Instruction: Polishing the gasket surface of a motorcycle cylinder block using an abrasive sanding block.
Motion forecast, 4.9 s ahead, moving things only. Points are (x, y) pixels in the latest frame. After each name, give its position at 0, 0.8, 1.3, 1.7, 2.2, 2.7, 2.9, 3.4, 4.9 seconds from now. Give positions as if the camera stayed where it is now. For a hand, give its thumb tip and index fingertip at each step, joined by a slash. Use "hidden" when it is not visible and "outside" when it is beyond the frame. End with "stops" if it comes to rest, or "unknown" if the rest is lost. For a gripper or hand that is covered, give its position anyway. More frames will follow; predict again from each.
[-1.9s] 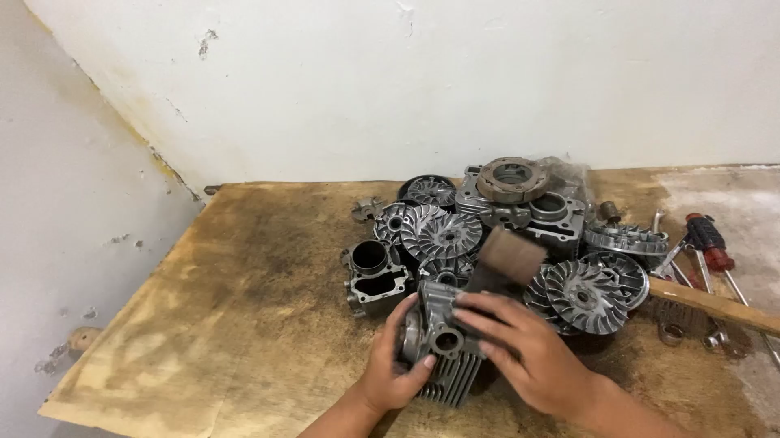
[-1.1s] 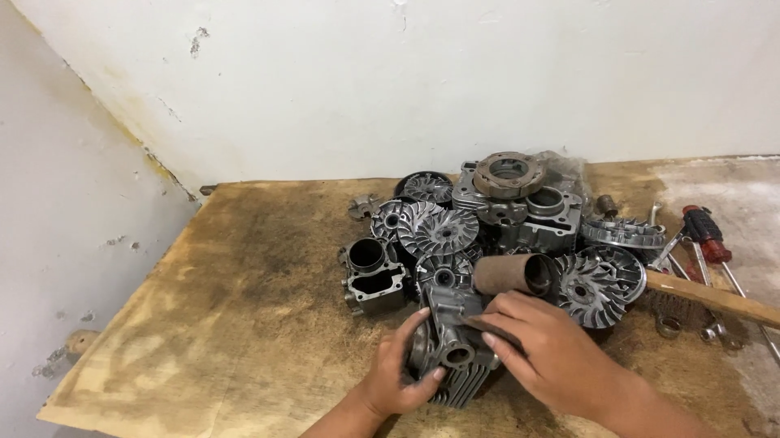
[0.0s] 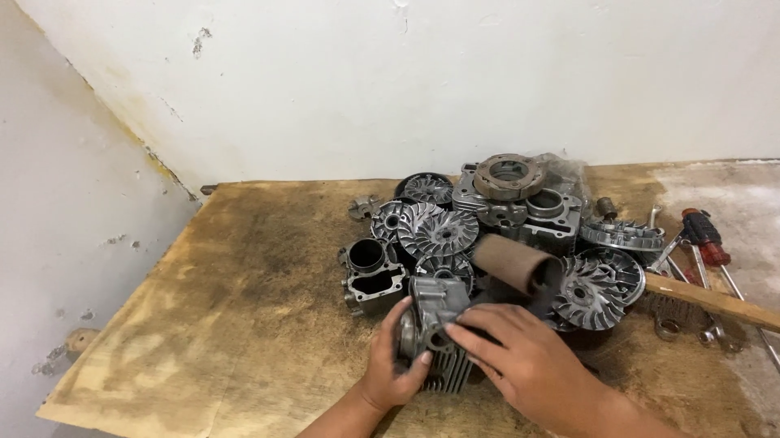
finned silver cylinder head: (436, 331) (424, 323) (427, 321) (431, 328) (430, 329) (432, 335) (433, 340) (438, 365) (438, 365)
curled brown sandpaper with sanding block: (514, 280) (484, 281) (506, 256) (508, 272) (511, 269) (522, 277) (554, 291) (564, 339) (549, 347)
left hand: (429, 349)/(411, 297) (415, 336)/(396, 286) (417, 336)/(399, 286) (425, 345)/(408, 293) (422, 345)/(405, 293) (420, 351)/(405, 294) (421, 366)/(402, 299) (433, 405)/(404, 328) (443, 414)/(413, 340)
right hand: (472, 358)/(449, 326) (479, 355)/(451, 333) (483, 338)/(460, 307) (487, 349)/(457, 310) (491, 349)/(465, 317) (510, 358)/(479, 322) (539, 375)/(499, 338) (520, 421)/(496, 387) (505, 425)/(473, 387)

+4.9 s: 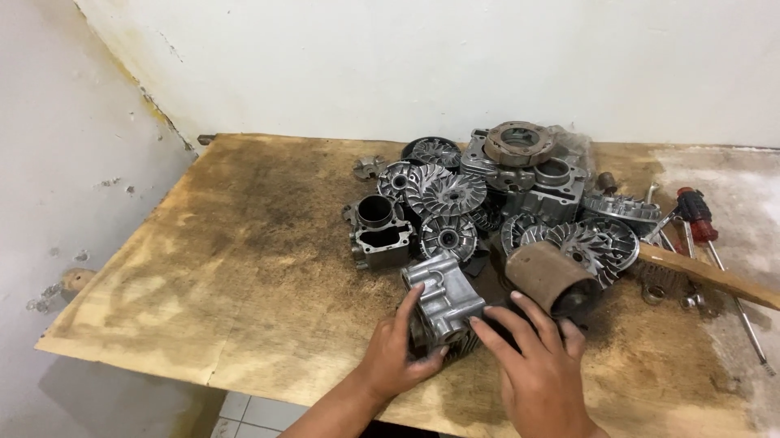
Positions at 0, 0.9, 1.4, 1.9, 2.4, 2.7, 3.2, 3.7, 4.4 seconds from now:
finned silver cylinder head: (444, 304) (436, 302) (434, 299) (433, 295) (431, 288) (434, 291) (430, 279) (435, 281) (439, 279)
curled brown sandpaper with sanding block: (548, 290) (518, 262) (501, 263) (501, 251) (492, 251) (491, 223) (481, 227) (500, 242) (511, 239)
left hand: (445, 347)/(422, 280) (440, 344)/(415, 275) (438, 342)/(414, 274) (434, 341)/(411, 269) (440, 331)/(398, 261) (442, 332)/(398, 261) (426, 315)/(396, 237) (430, 298)/(413, 233) (436, 302)/(417, 233)
right hand: (501, 356)/(476, 322) (494, 337)/(463, 304) (485, 342)/(446, 304) (485, 331)/(456, 297) (492, 331)/(462, 306) (493, 302)/(465, 275) (473, 301)/(458, 284) (480, 328)/(452, 291) (477, 321)/(453, 294)

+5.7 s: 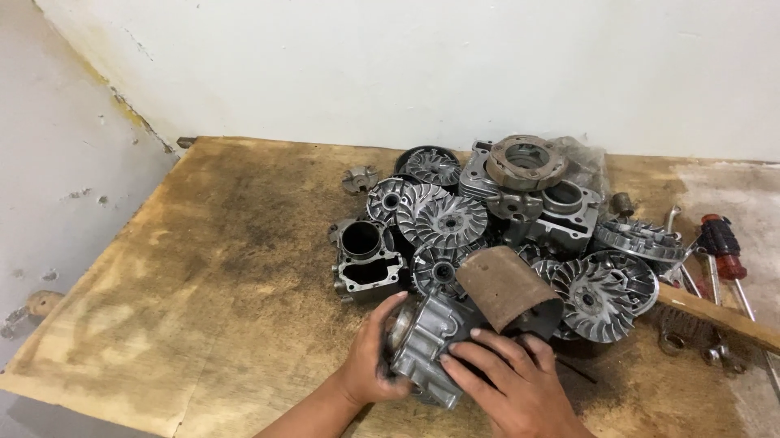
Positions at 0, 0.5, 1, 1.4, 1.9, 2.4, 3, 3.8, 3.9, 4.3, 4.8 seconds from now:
finned silver cylinder head: (433, 348) (428, 349) (432, 350) (432, 347) (435, 352) (436, 353) (437, 351) (436, 351) (434, 353) (436, 371) (443, 383)
curled brown sandpaper with sanding block: (508, 301) (509, 297) (519, 297) (526, 303) (559, 293) (554, 314) (555, 308) (537, 294) (533, 294) (544, 297) (531, 306)
left hand: (421, 377)/(405, 295) (422, 377)/(403, 295) (422, 374)/(404, 296) (426, 373)/(404, 294) (425, 380)/(406, 298) (433, 386)/(411, 301) (424, 382)/(409, 299) (425, 385)/(410, 297) (427, 380)/(407, 296) (419, 416)/(405, 316) (425, 428)/(414, 343)
right hand: (465, 395)/(446, 359) (482, 387)/(456, 358) (477, 376)/(460, 349) (480, 383)/(459, 356) (509, 367)/(486, 338) (482, 372)/(469, 340) (478, 370)/(467, 342) (497, 358)/(475, 334) (499, 363)/(475, 340) (502, 371)/(479, 350) (486, 383)/(472, 361)

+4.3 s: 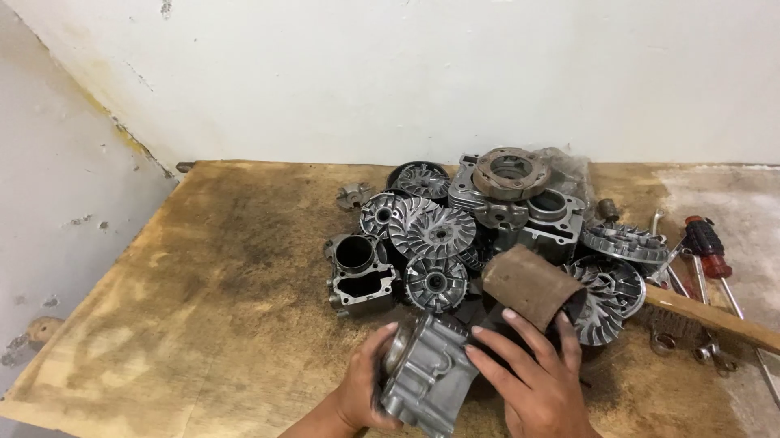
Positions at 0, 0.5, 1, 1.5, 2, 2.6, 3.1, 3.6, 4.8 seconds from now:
finned silver cylinder head: (428, 374) (434, 384) stops
curled brown sandpaper with sanding block: (529, 298) (518, 308) (513, 307) (515, 310) (520, 308) (517, 313) (513, 315) (517, 313) (531, 306)
left hand: (413, 419)/(397, 322) (418, 429)/(405, 346) (422, 410)/(412, 366) (427, 424)/(419, 373) outside/(422, 372) outside/(411, 361) outside/(418, 368) outside/(415, 361) (419, 435)/(412, 355)
right hand: (493, 372)/(470, 353) (479, 386)/(463, 363) (482, 390)/(459, 370) (488, 392)/(461, 374) (500, 392)/(472, 382) (504, 399)/(478, 392) (496, 404)/(470, 381) (509, 397)/(480, 389) (507, 381)/(491, 377)

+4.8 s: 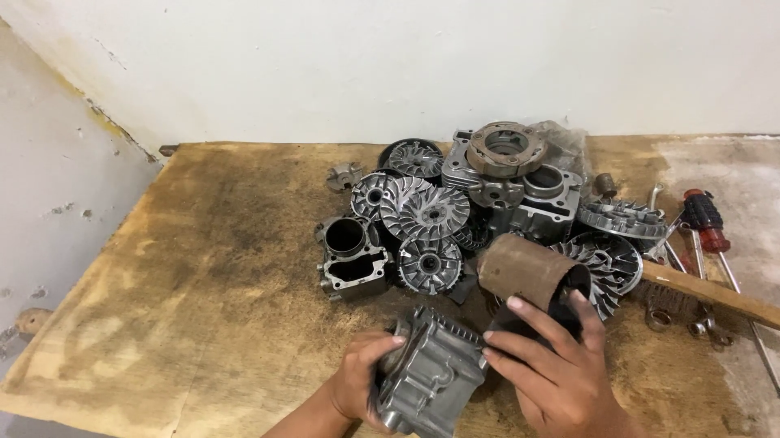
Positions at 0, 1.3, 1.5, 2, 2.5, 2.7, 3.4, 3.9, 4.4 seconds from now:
curled brown sandpaper with sanding block: (530, 286) (510, 298) (500, 292) (506, 292) (507, 292) (495, 288) (500, 301) (513, 301) (497, 308)
right hand: (505, 363)/(489, 359) (495, 376)/(488, 368) (484, 371)/(478, 364) (486, 371)/(486, 367) (493, 367)/(488, 371) (485, 374)/(475, 368) (495, 371)/(466, 335) (502, 378)/(469, 351) (490, 366)/(465, 329)

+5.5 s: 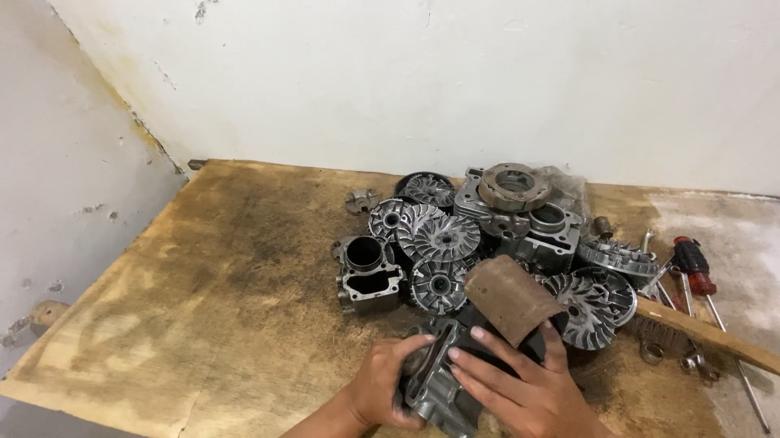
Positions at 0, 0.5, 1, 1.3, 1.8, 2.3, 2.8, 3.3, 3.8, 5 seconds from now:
finned silver cylinder head: (445, 378) (442, 381) (441, 380) (447, 382) (448, 383) (446, 375) (444, 371) (444, 366) (440, 356) (428, 348)
curled brown sandpaper with sanding block: (512, 311) (517, 308) (522, 309) (517, 304) (526, 308) (533, 309) (534, 305) (528, 299) (532, 292) (510, 289)
left hand: (441, 410)/(435, 337) (441, 408)/(436, 339) (434, 408)/(430, 334) (439, 415)/(436, 341) (443, 416)/(436, 340) (433, 406)/(428, 327) (435, 391)/(428, 325) (430, 388)/(426, 318) (433, 374)/(427, 305) (419, 355)/(419, 298)
right hand: (470, 396)/(454, 371) (483, 384)/(462, 364) (506, 381)/(481, 364) (498, 376)/(471, 354) (505, 383)/(480, 341) (512, 376)/(485, 339) (510, 375)/(484, 335) (514, 370)/(484, 327) (522, 358)/(486, 327) (505, 348)/(468, 309)

